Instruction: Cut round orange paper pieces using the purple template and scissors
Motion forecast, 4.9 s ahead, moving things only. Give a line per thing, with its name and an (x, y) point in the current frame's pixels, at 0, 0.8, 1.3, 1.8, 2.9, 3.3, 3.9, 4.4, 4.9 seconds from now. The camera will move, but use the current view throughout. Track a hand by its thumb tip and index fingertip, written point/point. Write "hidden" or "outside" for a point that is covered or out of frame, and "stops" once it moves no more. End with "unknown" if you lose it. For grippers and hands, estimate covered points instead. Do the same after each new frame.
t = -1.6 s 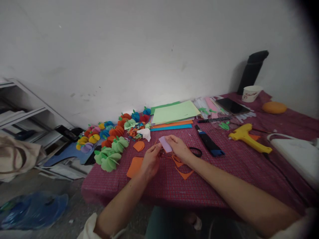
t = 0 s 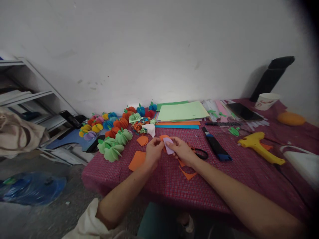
purple paper template: (168, 146) (169, 146) (168, 150) (164, 165) (165, 167) (164, 167) (170, 141) stops
rounded orange paper cutout: (163, 137) (140, 138) (143, 141) stops
rectangular orange paper sheet: (137, 161) (137, 161) (137, 161) (137, 161) (139, 162) (139, 160) (163, 137) (168, 138) (169, 139)
left hand: (166, 141)/(164, 144) (139, 137)/(139, 142) (140, 139)/(138, 145) (138, 163)/(136, 157) (139, 165)/(134, 161) (137, 161)/(134, 166) (169, 142)/(171, 140) (165, 139)/(170, 142) (166, 142)/(171, 147)
right hand: (167, 142)/(167, 141) (168, 144)/(168, 145) (166, 148)/(166, 149) (163, 162)/(162, 163) (164, 165)/(165, 166) (163, 163)/(166, 167) (171, 139)/(171, 142) (173, 137)/(175, 142) (173, 139)/(174, 143)

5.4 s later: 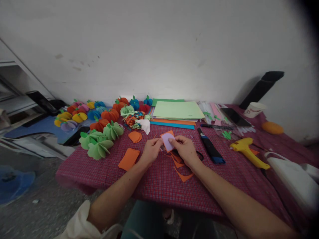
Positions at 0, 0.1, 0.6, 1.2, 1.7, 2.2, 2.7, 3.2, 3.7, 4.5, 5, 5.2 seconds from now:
right hand: (170, 139)/(171, 143) (170, 139)/(171, 143) (170, 139)/(170, 144) (169, 140)/(170, 144) (169, 140)/(170, 144) (170, 139)/(173, 133) (172, 138)/(175, 132) (172, 138)/(174, 133) (172, 139)/(168, 134) stops

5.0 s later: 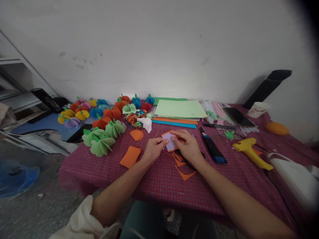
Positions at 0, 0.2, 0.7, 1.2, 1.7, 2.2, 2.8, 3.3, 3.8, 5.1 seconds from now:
purple paper template: (169, 141) (169, 142) (170, 142) (168, 139) (169, 140) (169, 151) (162, 137) (166, 137) (166, 138) (168, 134)
rectangular orange paper sheet: (168, 139) (168, 140) (169, 140) (170, 136) (171, 136) (169, 146) (162, 134) (166, 134) (166, 135) (169, 131)
left hand: (169, 141)/(168, 146) (169, 141)/(169, 146) (169, 141)/(169, 146) (167, 138)/(166, 146) (163, 134)/(167, 138) (170, 147)/(171, 146) (161, 133)/(162, 134) (159, 131)/(162, 138) (159, 131)/(160, 140) (168, 141)/(168, 141)
right hand: (173, 137)/(170, 133) (173, 138)/(170, 133) (173, 138)/(171, 132) (171, 139)/(175, 130) (172, 140)/(175, 130) (171, 149)/(170, 139) (170, 139)/(169, 143) (171, 138)/(173, 145) (171, 140)/(173, 146) (173, 136)/(172, 142)

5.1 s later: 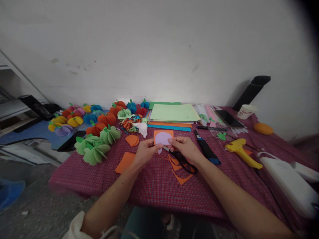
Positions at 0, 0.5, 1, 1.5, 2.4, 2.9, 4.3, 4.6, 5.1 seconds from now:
purple paper template: (163, 139) (163, 140) (162, 141) (160, 144) (160, 145) (160, 145) (147, 139) (144, 136) (141, 136)
rectangular orange paper sheet: (163, 135) (163, 136) (162, 138) (160, 141) (159, 141) (159, 141) (145, 134) (141, 132) (139, 131)
black-handled scissors: (179, 158) (179, 158) (179, 158) (179, 158) (179, 158) (179, 158) (178, 155) (182, 150) (165, 150)
left hand: (164, 145)/(163, 146) (155, 136)/(163, 142) (161, 142)/(162, 146) (163, 145)/(164, 144) (164, 146)/(165, 145) (164, 145)/(164, 144) (148, 136)/(148, 135) (145, 134)/(145, 134) (142, 134)/(142, 133)
right hand: (168, 140)/(167, 146) (168, 141)/(168, 147) (167, 143)/(169, 149) (166, 145)/(167, 152) (164, 147)/(167, 152) (166, 147)/(168, 153) (187, 163)/(178, 148) (179, 162)/(176, 153) (168, 161)/(162, 153)

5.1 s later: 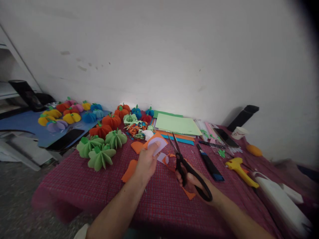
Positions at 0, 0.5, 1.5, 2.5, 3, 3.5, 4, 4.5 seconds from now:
purple paper template: (158, 145) (159, 146) (159, 146) (158, 146) (159, 146) (160, 147) (164, 149) (166, 151)
rectangular orange paper sheet: (156, 139) (157, 142) (157, 141) (157, 142) (157, 142) (158, 143) (162, 145) (164, 147)
black-handled scissors: (182, 163) (177, 164) (176, 163) (176, 162) (177, 162) (181, 162) (187, 165) (189, 166)
left hand: (160, 143)/(158, 142) (161, 144)/(160, 143) (161, 144)/(161, 142) (161, 144)/(160, 142) (162, 144)/(161, 142) (163, 145)/(162, 144) (168, 148)/(166, 147) (171, 150)/(169, 148)
right hand: (188, 174)/(177, 165) (181, 176)/(171, 164) (179, 174)/(172, 165) (177, 173)/(171, 165) (179, 173)/(177, 173) (182, 176)/(178, 172) (191, 178)/(187, 177) (192, 178)/(184, 174)

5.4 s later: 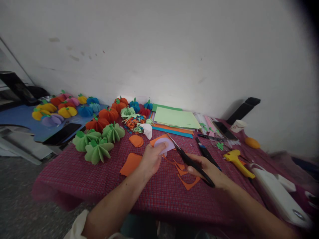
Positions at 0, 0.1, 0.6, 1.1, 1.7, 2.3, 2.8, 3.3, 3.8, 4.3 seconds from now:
purple paper template: (165, 144) (165, 144) (166, 145) (166, 144) (167, 146) (169, 148) (171, 151) (174, 155) stops
rectangular orange paper sheet: (163, 141) (163, 141) (164, 141) (164, 140) (165, 142) (167, 144) (169, 146) (172, 150) stops
black-handled scissors: (185, 157) (186, 157) (187, 157) (186, 158) (190, 158) (195, 159) (201, 161) (202, 164) stops
left hand: (169, 143)/(167, 142) (169, 144)/(167, 142) (169, 144)/(168, 143) (170, 144)/(168, 143) (171, 145)/(170, 143) (174, 148)/(173, 146) (176, 151)/(176, 148) (180, 157)/(180, 153) (181, 160)/(181, 155) (180, 161)/(181, 156)
right hand: (186, 168)/(176, 157) (187, 168)/(177, 158) (188, 168)/(177, 155) (188, 168)/(187, 169) (193, 170)/(188, 168) (200, 172)/(188, 164) (206, 173)/(192, 165) (210, 176)/(195, 166) (208, 175)/(194, 170) (208, 175)/(193, 168)

